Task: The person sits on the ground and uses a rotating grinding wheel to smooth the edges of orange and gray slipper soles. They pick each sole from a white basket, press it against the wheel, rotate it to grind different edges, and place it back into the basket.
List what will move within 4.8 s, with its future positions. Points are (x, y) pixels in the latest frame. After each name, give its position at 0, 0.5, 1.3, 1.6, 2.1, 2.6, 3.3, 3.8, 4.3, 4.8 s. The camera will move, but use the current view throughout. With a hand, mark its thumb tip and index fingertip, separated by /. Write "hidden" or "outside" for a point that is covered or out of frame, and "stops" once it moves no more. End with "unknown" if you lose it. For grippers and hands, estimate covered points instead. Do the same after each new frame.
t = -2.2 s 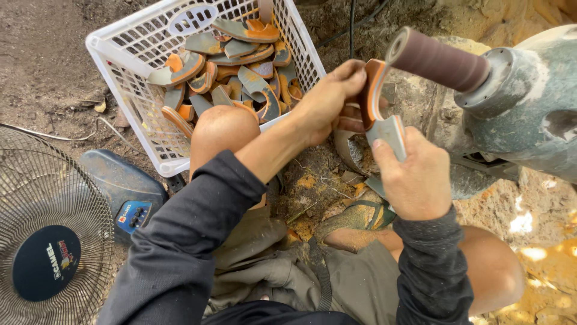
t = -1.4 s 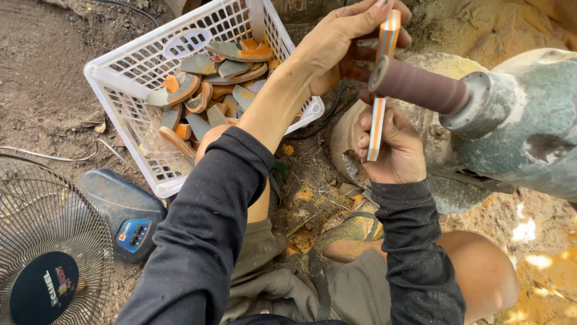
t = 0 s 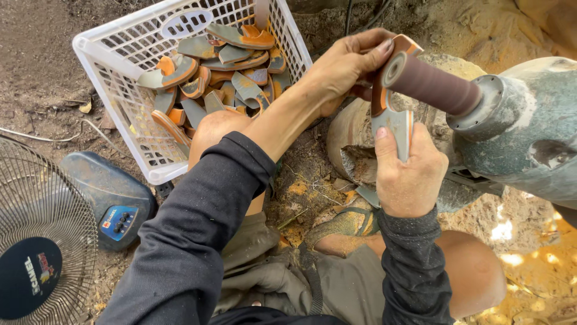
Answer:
curved orange and gray sole piece: (386, 101) (373, 121) (392, 95) (383, 112) (388, 89) (385, 96) (382, 118) (388, 97) (367, 144) (367, 138)
left hand: (391, 45)/(404, 49) (372, 54)/(380, 82) (411, 12)/(416, 18) (397, 45)/(409, 71) (382, 8)/(403, 16) (388, 18)/(408, 32) (396, 53)/(409, 74) (409, 16)/(418, 27) (382, 88)/(400, 110) (373, 73)/(391, 97)
right hand: (385, 129)/(392, 132) (365, 143)/(375, 151) (395, 118)/(375, 101) (389, 135)/(371, 115) (404, 104)/(380, 84) (395, 112)/(380, 94) (385, 134)/(370, 113) (393, 117)/(372, 103) (351, 158)/(359, 133) (367, 150)/(355, 133)

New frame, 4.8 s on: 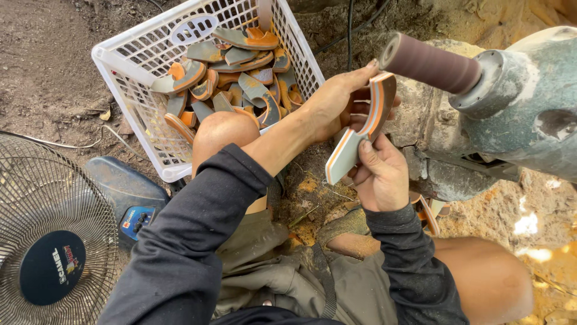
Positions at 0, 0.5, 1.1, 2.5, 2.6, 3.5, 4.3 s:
curved orange and gray sole piece: (368, 129) (386, 88) (370, 133) (366, 132) (360, 129) (365, 179) (368, 121)
left hand: (370, 63)/(390, 86) (404, 13)/(411, 44) (380, 76)/(398, 94) (370, 84)/(379, 76) (355, 100)/(362, 80) (347, 221)/(331, 222) (356, 81)/(364, 84)
right hand: (368, 141)/(356, 125) (401, 102)/(381, 88) (372, 149)/(358, 133) (382, 136)/(351, 131) (355, 164)/(354, 142) (385, 169)/(385, 136) (372, 143)/(373, 142)

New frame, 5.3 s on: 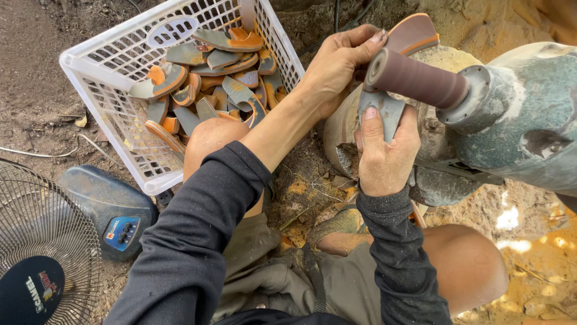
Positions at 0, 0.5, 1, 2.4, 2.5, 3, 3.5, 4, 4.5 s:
curved orange and gray sole piece: (386, 92) (384, 94) (365, 114) (373, 112) (369, 122) (389, 96) (369, 133) (365, 120) (367, 121)
left hand: (382, 38)/(389, 47) (381, 35)/(389, 44) (355, 71)/(362, 78) (359, 74)/(371, 73) (353, 84)/(363, 85) (376, 46)/(386, 44) (353, 97)/(367, 96) (366, 83)/(380, 76) (371, 82)/(383, 74)
right hand: (372, 110)/(380, 94) (371, 112)/(377, 103) (370, 139)/(370, 131) (378, 138)/(378, 137) (378, 149)/(376, 145) (374, 115)/(391, 115) (370, 161)/(381, 162) (350, 144)/(353, 127) (352, 141)/(356, 133)

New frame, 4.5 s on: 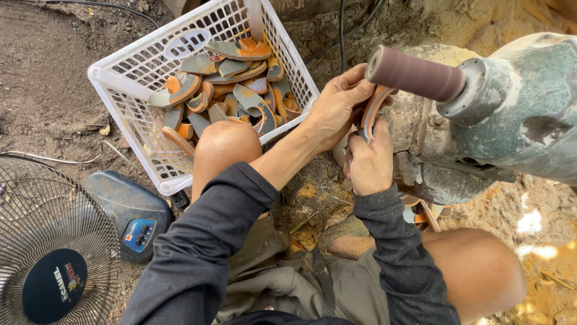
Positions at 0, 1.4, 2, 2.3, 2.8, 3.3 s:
curved orange and gray sole piece: (370, 117) (414, 41) (416, 36) (411, 42) (396, 49) (390, 44)
left hand: (373, 80)/(385, 71) (376, 54)/(390, 51) (376, 49)/(390, 48) (374, 61)/(386, 55) (372, 76)/(383, 62) (379, 69)/(389, 49)
right hand: (356, 138)/(359, 130) (352, 87)/(352, 99) (350, 83)/(352, 92) (349, 93)/(351, 100) (361, 110)/(365, 88) (372, 101)/(379, 93)

